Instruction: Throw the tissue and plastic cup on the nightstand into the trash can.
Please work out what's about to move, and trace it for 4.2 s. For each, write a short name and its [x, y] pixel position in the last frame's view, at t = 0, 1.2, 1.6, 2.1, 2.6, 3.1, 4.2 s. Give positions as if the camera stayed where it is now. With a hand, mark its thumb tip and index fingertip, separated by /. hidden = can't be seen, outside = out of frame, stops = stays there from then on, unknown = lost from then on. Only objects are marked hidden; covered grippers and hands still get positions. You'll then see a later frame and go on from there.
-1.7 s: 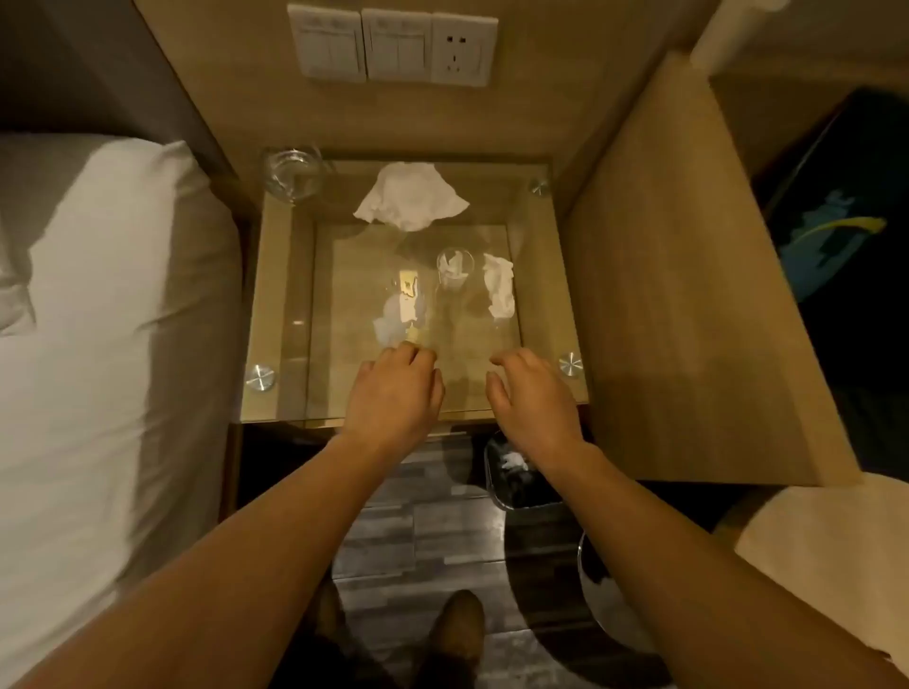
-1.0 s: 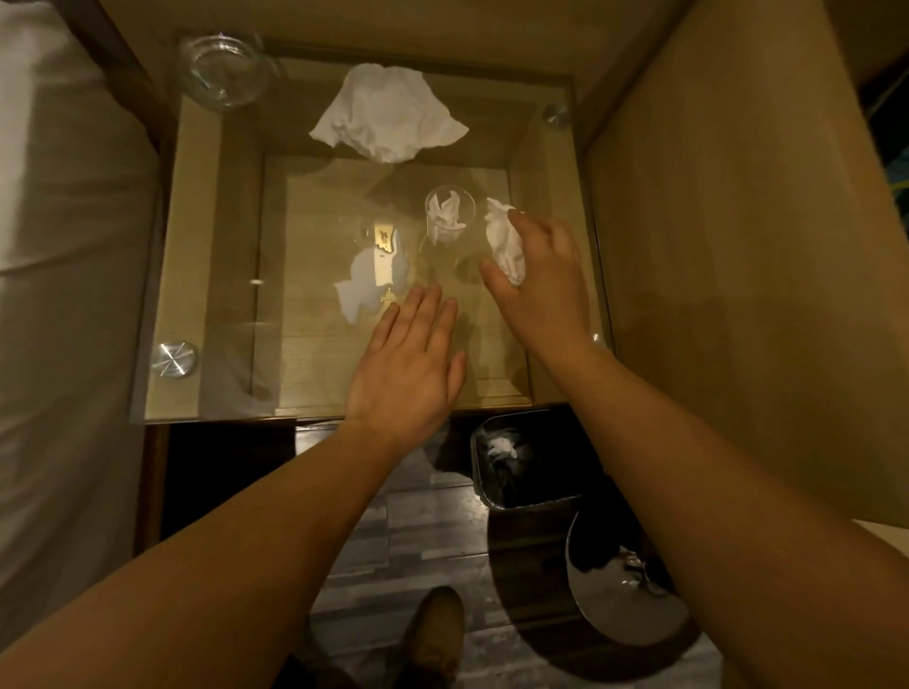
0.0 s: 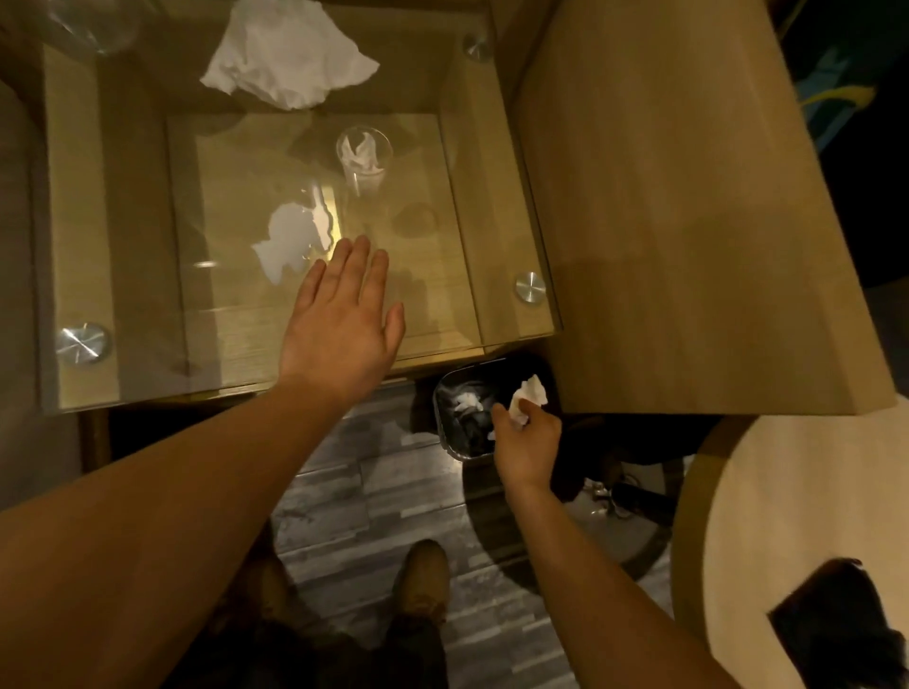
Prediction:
clear plastic cup stuffed with tissue: [364, 158] [366, 152] [530, 287] [507, 406] hidden hidden hidden
large white tissue: [287, 54] [287, 54] [287, 54] [287, 54] [287, 54] [270, 51] [546, 342]
right hand: [493, 403]/[508, 404] [338, 167]/[376, 132] [490, 295]/[529, 249] [484, 420]/[512, 388] [476, 394]/[493, 362] [239, 47]/[285, 7] [550, 351]/[554, 354]

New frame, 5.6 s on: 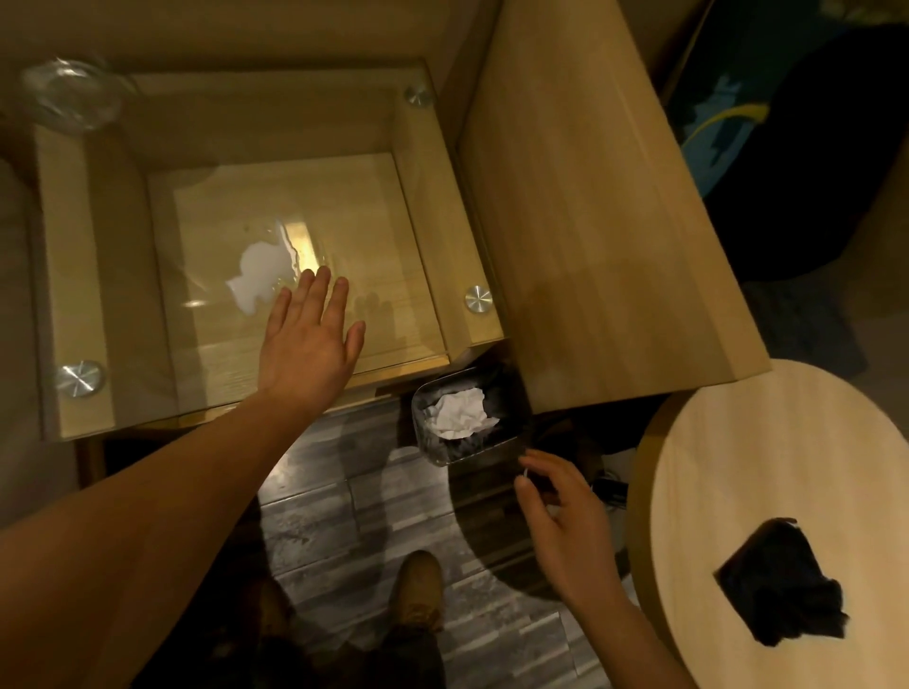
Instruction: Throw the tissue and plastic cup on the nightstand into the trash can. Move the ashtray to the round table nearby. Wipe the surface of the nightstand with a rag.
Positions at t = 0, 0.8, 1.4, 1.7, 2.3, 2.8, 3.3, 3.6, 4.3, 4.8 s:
round glass ashtray: [72, 94] [72, 94] [74, 88] [91, 101] [252, 139] [647, 486] [833, 515] [794, 456] [787, 449] [787, 449]
left hand: [358, 318]/[336, 276] outside [6, 67]/outside [10, 98]/[15, 100] [185, 122]/[184, 119] [638, 467]/[615, 430] [811, 487]/[791, 466] [771, 430]/[754, 419] [790, 525]/[753, 486] [787, 560]/[765, 540]
right hand: [520, 481]/[516, 459] [145, 88]/[177, 82] [86, 72]/[110, 72] [113, 91]/[123, 99] [287, 140]/[299, 156] [695, 514]/[687, 509] [871, 548]/[867, 560] [832, 480]/[832, 497] [853, 582]/[841, 577] [820, 598]/[842, 607]

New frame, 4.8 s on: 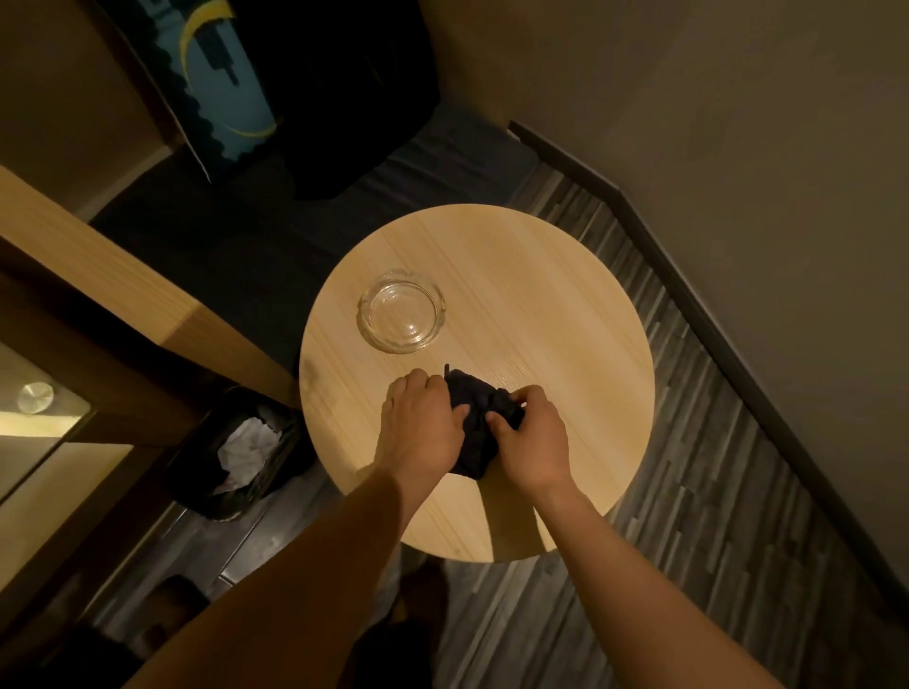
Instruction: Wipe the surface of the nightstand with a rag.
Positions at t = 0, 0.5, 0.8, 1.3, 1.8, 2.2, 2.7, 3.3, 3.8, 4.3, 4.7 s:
black rag: [477, 420] [291, 413] outside outside outside outside outside outside outside outside outside
left hand: [461, 399]/[443, 394] [267, 410]/[253, 398] outside outside outside outside outside outside outside outside outside
right hand: [492, 412]/[509, 406] [330, 405]/[331, 379] outside outside outside outside outside outside outside outside outside

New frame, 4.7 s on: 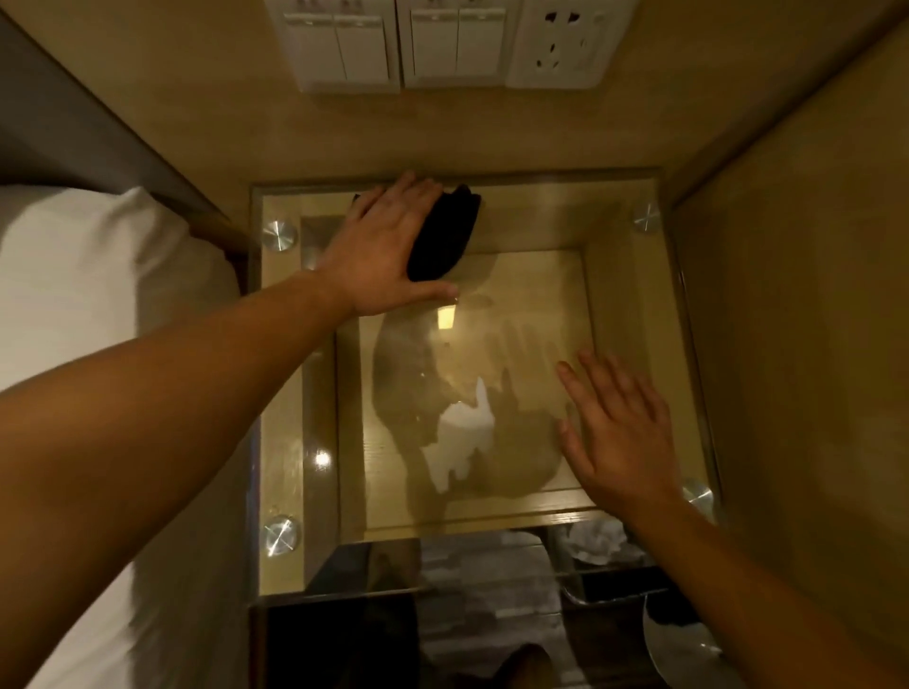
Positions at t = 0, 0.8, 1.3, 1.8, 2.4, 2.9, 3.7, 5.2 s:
black rag: [433, 232] [443, 347] [465, 464] [498, 577] [527, 270] [528, 210] [504, 214] [551, 521]
left hand: [456, 290]/[433, 187] [464, 396]/[467, 324] [477, 515]/[486, 443] [504, 616]/[513, 568] [535, 247]/[536, 239] [576, 271]/[581, 218] [487, 275]/[427, 212] [514, 351]/[459, 284]
right hand: [567, 423]/[570, 365] [567, 420]/[570, 363] [567, 418]/[570, 363] [566, 422]/[569, 364] [566, 426]/[569, 365] [565, 423]/[569, 364] [493, 254]/[482, 191] [565, 570]/[535, 520]

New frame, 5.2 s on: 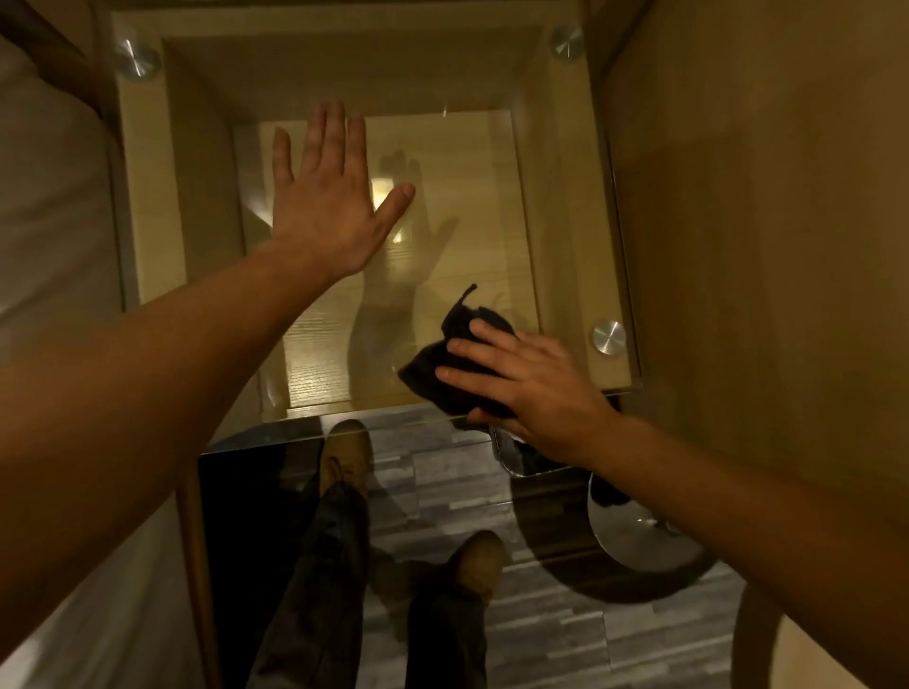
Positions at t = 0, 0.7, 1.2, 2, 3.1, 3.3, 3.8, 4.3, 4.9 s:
black rag: [460, 364] [554, 45] outside [564, 223] [544, 469] [543, 446] [862, 642] outside outside
left hand: [412, 180]/[351, 110] [436, 195]/[377, 123] [433, 199]/[374, 130] [440, 199]/[375, 124] [437, 196]/[377, 129] [456, 210]/[435, 205] [752, 506]/[731, 492] outside outside/[896, 640]
right hand: [474, 407]/[445, 364] [561, 87]/[546, 62] [523, 38]/[511, 5] [557, 260]/[540, 221] [566, 434]/[526, 415] [609, 398]/[529, 380] [804, 575]/[716, 484] outside outside

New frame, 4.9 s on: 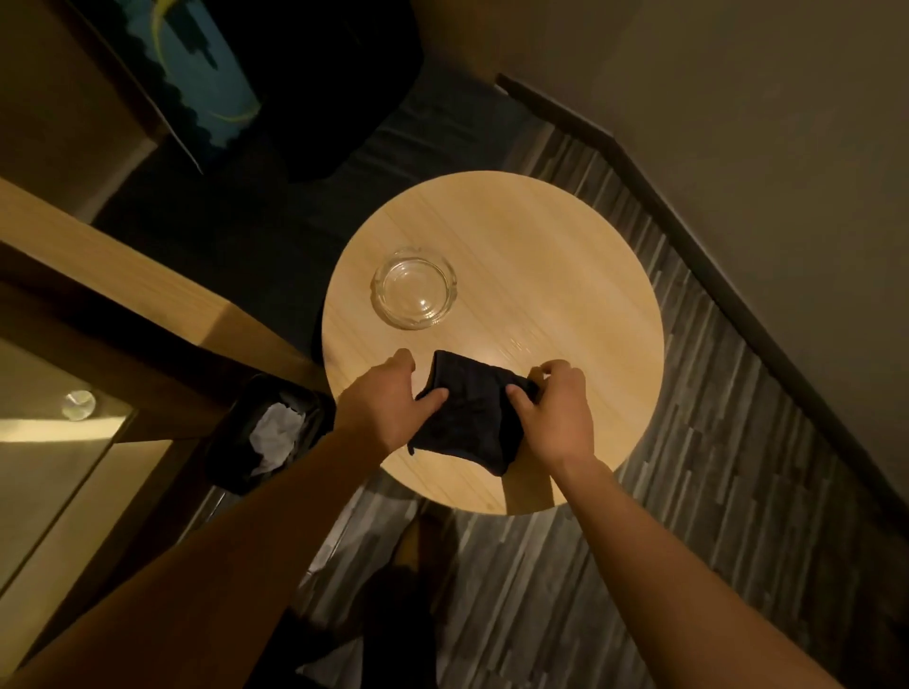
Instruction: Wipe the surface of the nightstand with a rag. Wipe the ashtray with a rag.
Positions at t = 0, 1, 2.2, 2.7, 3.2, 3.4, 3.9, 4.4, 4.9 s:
round glass ashtray: [413, 288] [432, 314] [340, 388] hidden hidden hidden hidden hidden hidden
black rag: [472, 411] [465, 415] [502, 434] hidden hidden hidden hidden hidden hidden
left hand: [443, 386]/[409, 367] [403, 330]/[387, 311] [263, 401]/[249, 366] unknown
right hand: [513, 384]/[535, 377] [475, 326]/[474, 332] [527, 415]/[508, 384] unknown

